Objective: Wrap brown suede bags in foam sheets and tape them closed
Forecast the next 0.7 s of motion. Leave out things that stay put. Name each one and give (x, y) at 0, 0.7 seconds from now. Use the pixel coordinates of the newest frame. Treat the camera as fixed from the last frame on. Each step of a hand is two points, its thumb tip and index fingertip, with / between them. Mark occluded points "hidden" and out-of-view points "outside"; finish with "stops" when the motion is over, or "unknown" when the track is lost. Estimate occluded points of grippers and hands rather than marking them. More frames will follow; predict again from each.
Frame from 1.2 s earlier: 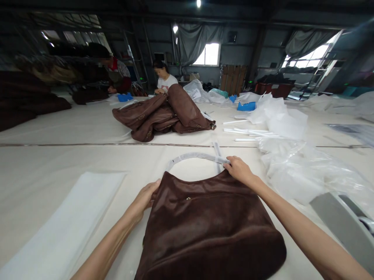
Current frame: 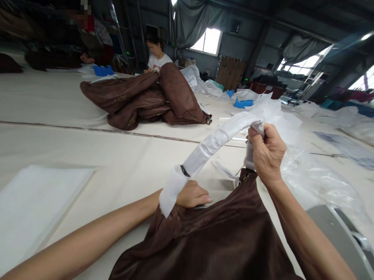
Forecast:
left hand: (212, 199)/(203, 202) (200, 179)/(197, 187)
right hand: (253, 130)/(250, 131) (221, 137)/(221, 136)

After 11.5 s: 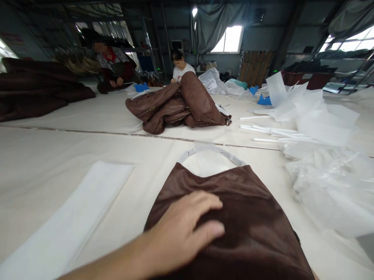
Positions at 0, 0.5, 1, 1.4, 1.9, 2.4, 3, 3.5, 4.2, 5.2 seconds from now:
brown suede bag with wrapped handle: (228, 222) (212, 210) (216, 199) (216, 208) (212, 204) (222, 206) (223, 204) (226, 207) (209, 200) (219, 202)
left hand: (215, 215)/(219, 195) (198, 206)/(197, 200) (209, 197)/(208, 192) (204, 239)/(206, 207) (194, 235)/(205, 202) (195, 226)/(196, 227) (203, 248)/(207, 244) (138, 234)/(146, 235) (204, 230)/(210, 204) (197, 252)/(199, 219)

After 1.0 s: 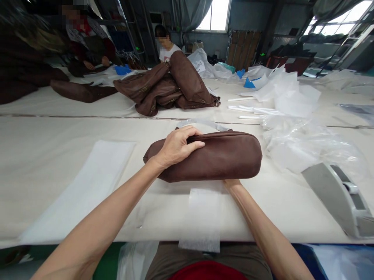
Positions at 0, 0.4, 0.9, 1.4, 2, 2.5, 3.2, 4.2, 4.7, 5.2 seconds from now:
brown suede bag with wrapped handle: (207, 156) (208, 165) (205, 164) (212, 164) (213, 163) (215, 165) (202, 162) (210, 163) stops
left hand: (203, 145)/(202, 143) (200, 178)/(201, 159) (193, 180)/(200, 156) (194, 174)/(194, 175) (200, 189)/(203, 186) (151, 182)/(157, 182) (200, 178)/(203, 161) (196, 191)/(196, 171) (127, 180)/(122, 173) (99, 179)/(91, 176)

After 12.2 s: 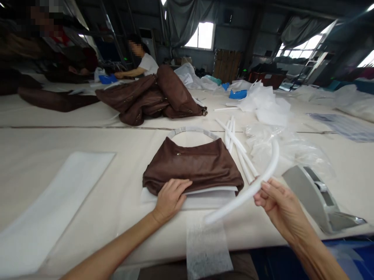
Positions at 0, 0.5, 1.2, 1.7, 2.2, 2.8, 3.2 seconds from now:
brown suede bag with wrapped handle: (192, 166) (198, 168) (193, 170) (192, 170) (197, 171) (196, 171) (198, 174)
white foam sheet: (199, 199) (192, 199) (198, 198) (199, 200) (199, 204) (200, 202) (190, 208)
white foam tube: (252, 189) (203, 203) (209, 192) (208, 191) (202, 195) (202, 196) hidden
left hand: (183, 195)/(191, 186) (184, 191)/(190, 187) (179, 195)/(192, 187) (184, 193)/(192, 184) (184, 196)/(192, 187) (186, 193)/(192, 190) (163, 203)/(171, 194)
right hand: (262, 187)/(256, 185) (195, 208)/(196, 209) (186, 193)/(184, 198) (239, 201)/(234, 189) (225, 199)/(219, 194) (224, 197)/(220, 187) (216, 194)/(214, 197)

